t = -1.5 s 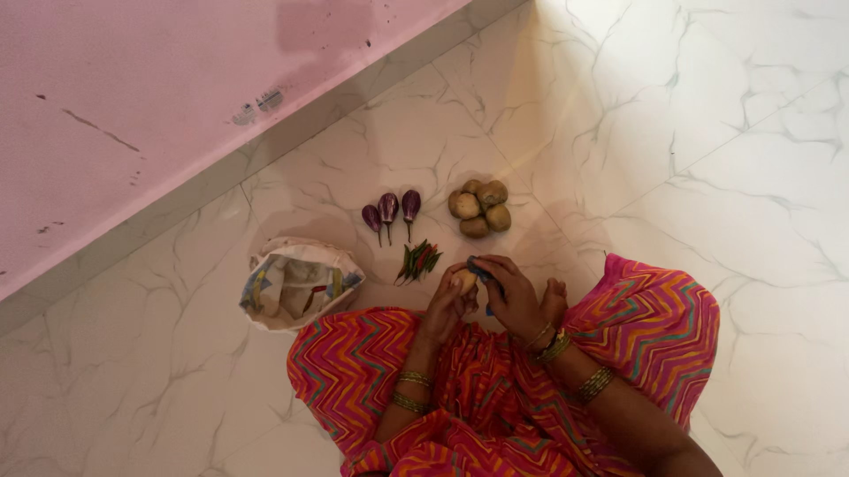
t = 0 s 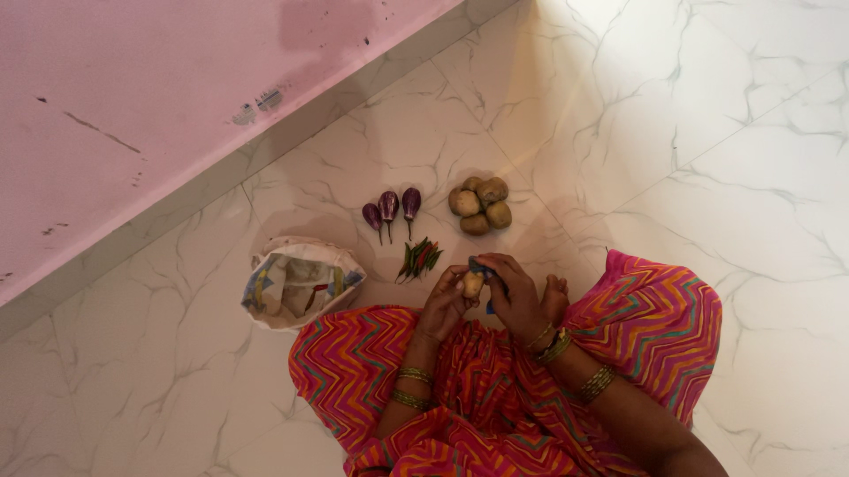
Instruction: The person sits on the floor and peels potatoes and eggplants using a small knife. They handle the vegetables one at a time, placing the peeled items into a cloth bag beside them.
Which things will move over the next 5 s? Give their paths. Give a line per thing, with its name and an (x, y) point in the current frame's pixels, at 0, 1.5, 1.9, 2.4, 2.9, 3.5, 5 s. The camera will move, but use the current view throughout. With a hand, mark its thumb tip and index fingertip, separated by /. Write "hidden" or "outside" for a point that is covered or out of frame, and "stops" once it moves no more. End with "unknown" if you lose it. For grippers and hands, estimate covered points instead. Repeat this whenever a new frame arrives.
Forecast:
small blue cloth: (482, 270) (479, 267) (477, 267) (468, 271) (487, 272) (463, 275) (461, 279)
small pale potato: (472, 284) (473, 280) (467, 272) (465, 271) (463, 270) (450, 265) hidden
left hand: (460, 280)/(469, 268) (466, 277)/(474, 260) (469, 282)/(463, 258) (473, 283)/(468, 255) (467, 280)/(457, 256) (443, 270)/(452, 255) (443, 271)/(473, 267)
right hand: (492, 276)/(478, 257) (489, 274)/(477, 256) (487, 276)/(478, 256) (482, 282)/(472, 264) (487, 277)/(482, 256) (477, 292)/(465, 272) (476, 300)/(462, 284)

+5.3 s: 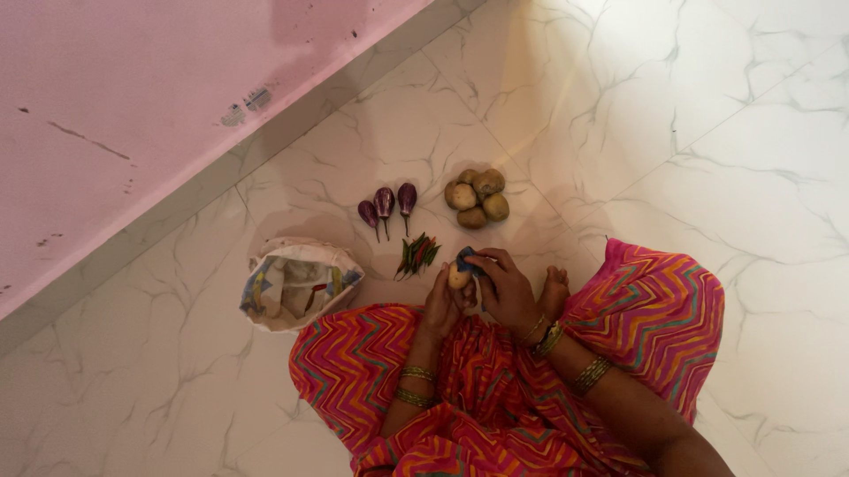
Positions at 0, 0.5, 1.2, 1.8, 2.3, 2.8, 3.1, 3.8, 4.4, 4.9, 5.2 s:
small blue cloth: (468, 261) (473, 266) (472, 262) (469, 263) (469, 261) (456, 269) (465, 265) (489, 266) (488, 266) (471, 268) (470, 269)
small pale potato: (458, 276) (464, 278) (461, 273) (465, 278) (467, 273) (459, 273) (454, 274) (459, 267) (459, 268) (442, 265) (442, 262)
left hand: (443, 264)/(467, 275) (456, 268)/(470, 256) (459, 269)/(461, 248) (471, 276)/(464, 254) (472, 278)/(465, 250) (446, 269)/(458, 249) (441, 264)/(457, 251) (443, 265)/(463, 250) (444, 263)/(466, 249) (426, 265)/(444, 246) (428, 262)/(446, 244)
right hand: (482, 274)/(470, 257) (477, 274)/(471, 254) (482, 275)/(475, 253) (481, 275)/(472, 255) (481, 273)/(473, 254) (474, 289)/(459, 271) (479, 275)/(469, 255) (498, 266)/(490, 251) (498, 266)/(486, 252) (484, 267)/(470, 248) (471, 280)/(465, 250)

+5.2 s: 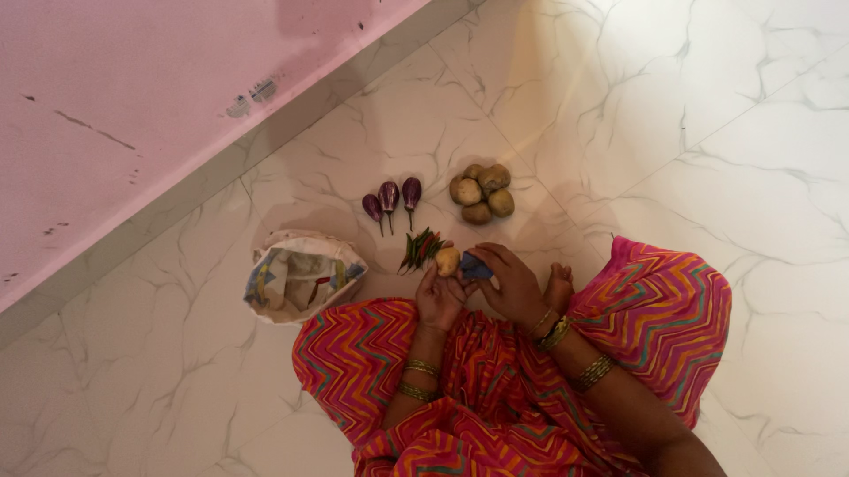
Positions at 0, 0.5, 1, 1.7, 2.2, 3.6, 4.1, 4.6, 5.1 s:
small blue cloth: (475, 266) (483, 257) (478, 263) (480, 266) (492, 257) (471, 266) (491, 258) (481, 269) hidden
small pale potato: (447, 260) (466, 266) (466, 270) (462, 265) (474, 272) (471, 276) (391, 250) hidden hidden
left hand: (433, 260)/(452, 242) (454, 263)/(471, 250) (456, 268)/(471, 252) (451, 266)/(466, 253) (465, 268)/(483, 259) (459, 267)/(476, 258) (390, 255)/(392, 241) (328, 265)/(321, 254) (515, 202)/(491, 173)
right hand: (477, 278)/(471, 247) (484, 265)/(479, 237) (479, 269)/(470, 247) (481, 271)/(472, 249) (486, 257)/(481, 241) (476, 274)/(469, 256) (492, 261)/(482, 249) (485, 274)/(477, 263) (470, 306)/(466, 283)

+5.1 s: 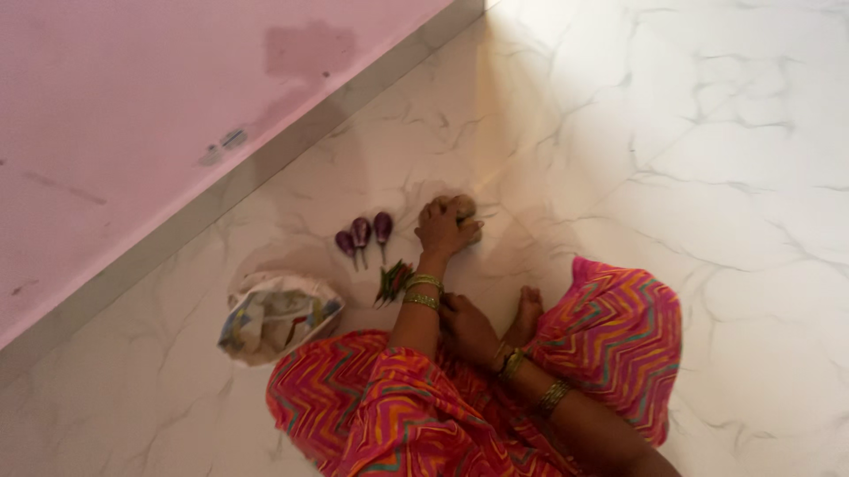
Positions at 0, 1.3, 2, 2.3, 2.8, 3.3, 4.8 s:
handful of large brown potatoes: (448, 213) (438, 245) (391, 267) (287, 301) (266, 319) stops
large brown potato: (471, 232) (471, 232) (471, 232) (471, 232) (483, 280) hidden hidden
handful of small brown potatoes: hidden (440, 213) (440, 213) (440, 213) (440, 213) (440, 213) (284, 310)
left hand: (479, 227)/(456, 200) (458, 267)/(458, 249) (418, 285)/(402, 255) (323, 308)/(310, 287) (492, 283)/(498, 263) (327, 295)/(323, 284) (322, 306)/(300, 292)
right hand: (438, 329)/(434, 306) (442, 349)/(437, 340) (436, 345)/(430, 340) (435, 345)/(428, 339) (437, 337)/(429, 331) stops

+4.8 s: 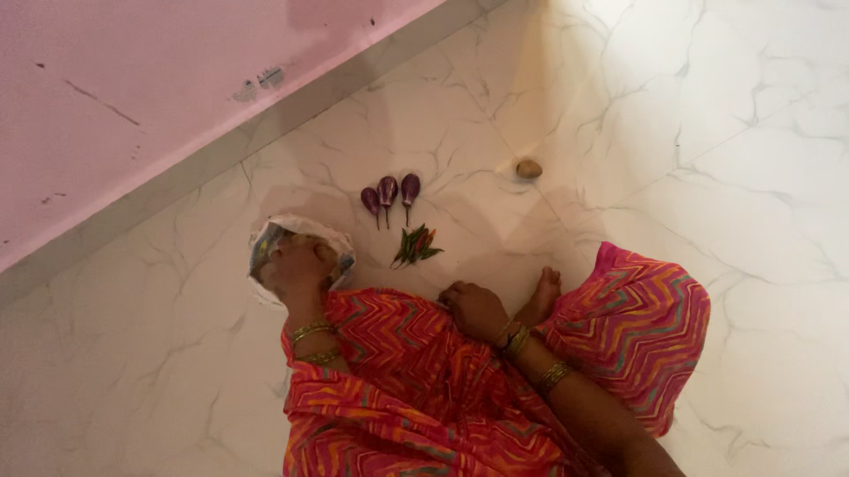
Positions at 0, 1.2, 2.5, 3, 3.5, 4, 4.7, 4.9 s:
small blue cloth: hidden (461, 251) (459, 264) (453, 269) (460, 250) (461, 253) (466, 243) (438, 256)
handful of small brown potatoes: (302, 258) (283, 242) stops
purple eggplant: (410, 188) (410, 188) (410, 188) (400, 184) (390, 196) (311, 226) (434, 245) (443, 246)
small purple eggplant: (370, 200) (370, 200) (370, 200) (338, 224) (304, 249) (267, 276) (263, 263) (263, 263)
left hand: (341, 259)/(320, 243) (405, 240)/(394, 239) (308, 245)/(299, 229) (414, 198)/(389, 173) (400, 210)/(385, 189) (321, 241)/(299, 222) (434, 249)/(440, 237) (432, 252)/(447, 244)
right hand: (452, 306)/(443, 298) (458, 253)/(452, 236) (462, 268)/(458, 255) (458, 276)/(454, 263) (459, 254)/(457, 245) (459, 255)/(459, 244) (461, 250)/(460, 238) (445, 272)/(435, 261)

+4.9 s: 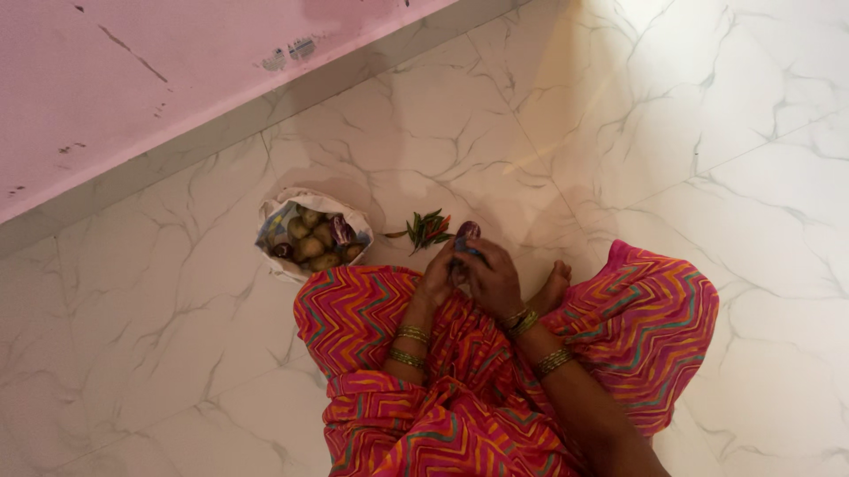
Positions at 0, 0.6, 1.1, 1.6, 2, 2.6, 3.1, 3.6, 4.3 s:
small blue cloth: (466, 246) (464, 261) (449, 254) (476, 241) (445, 249) (474, 251) (490, 241) (478, 238) (481, 234)
purple eggplant: (467, 236) (464, 232) (462, 229) (471, 252) (458, 234) (464, 253) (466, 261) (460, 262) (459, 255)
left hand: (454, 241)/(469, 235) (456, 245)/(472, 256) (444, 243)/(463, 239) (455, 242)/(472, 225) (436, 241)/(449, 234) (448, 243)/(468, 243) (455, 241)/(473, 252) (447, 236)/(469, 234) (446, 237)/(468, 247)
right hand: (471, 262)/(462, 251) (473, 264)/(462, 244) (459, 264)/(449, 246) (485, 245)/(480, 229) (462, 257)/(451, 248) (486, 256)/(475, 242) (492, 245)/(488, 231) (480, 242)/(474, 226) (482, 237)/(474, 219)

